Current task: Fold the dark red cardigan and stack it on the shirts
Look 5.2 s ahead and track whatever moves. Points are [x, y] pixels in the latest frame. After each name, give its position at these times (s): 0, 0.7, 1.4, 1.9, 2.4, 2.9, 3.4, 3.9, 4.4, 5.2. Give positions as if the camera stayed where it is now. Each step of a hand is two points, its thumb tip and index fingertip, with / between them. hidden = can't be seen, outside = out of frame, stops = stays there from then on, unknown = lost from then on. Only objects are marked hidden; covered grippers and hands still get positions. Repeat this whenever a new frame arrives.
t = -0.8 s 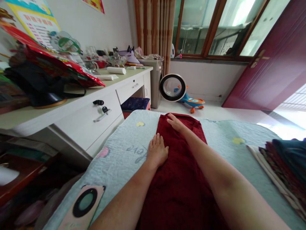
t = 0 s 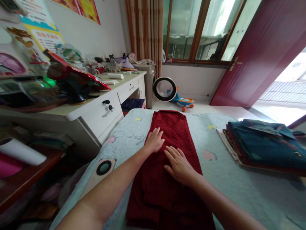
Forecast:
left hand: [163, 139]/[161, 131] [165, 171]/[167, 160] [171, 217]/[171, 186] [166, 196]/[166, 192] [167, 198]/[166, 194] [169, 223]/[171, 199] outside/[166, 203] [151, 218]/[159, 213] [158, 221]/[162, 215] [154, 227]/[167, 209]
right hand: [166, 165]/[164, 151] [178, 201]/[169, 190] [179, 200]/[176, 182] [177, 214]/[175, 184] [178, 209]/[178, 211] [182, 212]/[173, 206] outside/[170, 203] [184, 210]/[177, 198] [193, 226]/[187, 218] outside/[168, 207]

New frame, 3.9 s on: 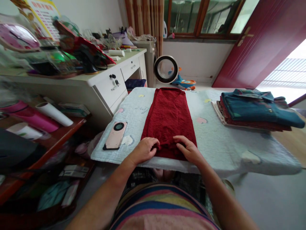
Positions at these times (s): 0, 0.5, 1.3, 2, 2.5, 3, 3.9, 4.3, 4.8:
left hand: [155, 149]/[160, 147] [160, 150]/[162, 148] [157, 155]/[166, 146] [160, 143]/[165, 138] [157, 152]/[162, 134] [146, 146]/[156, 142] [159, 146]/[161, 143] [172, 132]/[179, 126] [178, 132]/[185, 125]
right hand: [177, 144]/[173, 139] [182, 152]/[179, 149] [174, 156]/[166, 144] [170, 149]/[166, 139] [169, 145]/[166, 138] [173, 146]/[165, 140] [166, 145]/[163, 142] stops

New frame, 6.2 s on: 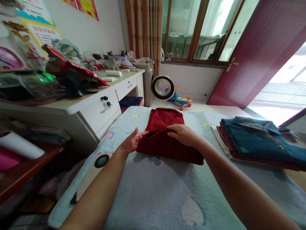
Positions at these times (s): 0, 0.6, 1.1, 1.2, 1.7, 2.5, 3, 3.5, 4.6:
dark red cardigan: [167, 137] [167, 133] [167, 131] [167, 131] [167, 130] [166, 128] [166, 129] stops
left hand: [140, 129]/[153, 134] [150, 134]/[150, 133] [148, 134]/[149, 134] [149, 133]/[150, 134] [154, 128]/[153, 125] [170, 135]/[169, 128] [169, 137]/[168, 128] [166, 128]/[166, 122] [170, 137]/[169, 128]
right hand: [167, 133]/[164, 131] [164, 122]/[163, 122] [180, 117]/[181, 113] [187, 123]/[189, 119] [185, 129]/[185, 126] [170, 134]/[170, 127] unknown

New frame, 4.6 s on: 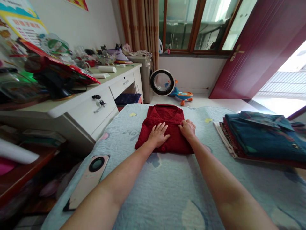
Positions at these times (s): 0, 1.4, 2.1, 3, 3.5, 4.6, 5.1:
dark red cardigan: [165, 129] [165, 130] [164, 130] [165, 128] [166, 129] [172, 148] [172, 137]
left hand: [169, 135]/[168, 126] [155, 147]/[157, 134] [139, 149]/[146, 137] [141, 134]/[149, 129] [142, 135]/[149, 128] [143, 147]/[150, 142] [145, 136]/[148, 136]
right hand: [180, 125]/[181, 126] [178, 150]/[176, 136] [192, 153]/[184, 140] [189, 141]/[184, 130] [188, 138]/[183, 129] [203, 147]/[196, 145] [200, 140]/[194, 138]

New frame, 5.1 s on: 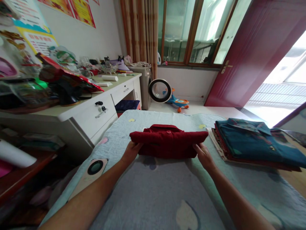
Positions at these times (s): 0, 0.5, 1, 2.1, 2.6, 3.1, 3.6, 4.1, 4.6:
dark red cardigan: [168, 141] [166, 137] [165, 138] [165, 140] [165, 139] [166, 137] [170, 131] [168, 160] [168, 160]
left hand: [143, 140]/[146, 140] [149, 132]/[148, 134] [147, 135]/[142, 129] [165, 132]/[164, 126] [149, 129]/[147, 128] [150, 129]/[150, 126] [146, 133]/[145, 126] [129, 167]/[140, 160] [158, 173]/[161, 159]
right hand: [193, 144]/[188, 142] [184, 135]/[184, 136] [182, 136]/[186, 130] [167, 134]/[168, 128] [184, 134]/[187, 132] unknown

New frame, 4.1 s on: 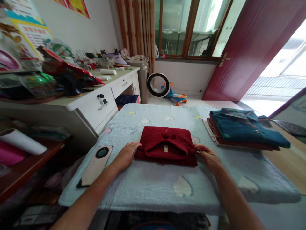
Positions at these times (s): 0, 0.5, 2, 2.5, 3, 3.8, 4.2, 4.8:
left hand: [132, 151]/[142, 145] [158, 155]/[160, 144] [169, 154]/[170, 148] [173, 166]/[169, 149] [163, 141]/[162, 133] [160, 140]/[159, 134] [156, 142]/[153, 134] [168, 137]/[165, 130]
right hand: [197, 151]/[195, 148] [175, 158]/[174, 146] [175, 145]/[170, 145] [167, 141]/[164, 133] [167, 141]/[166, 132] [167, 141]/[168, 131] unknown

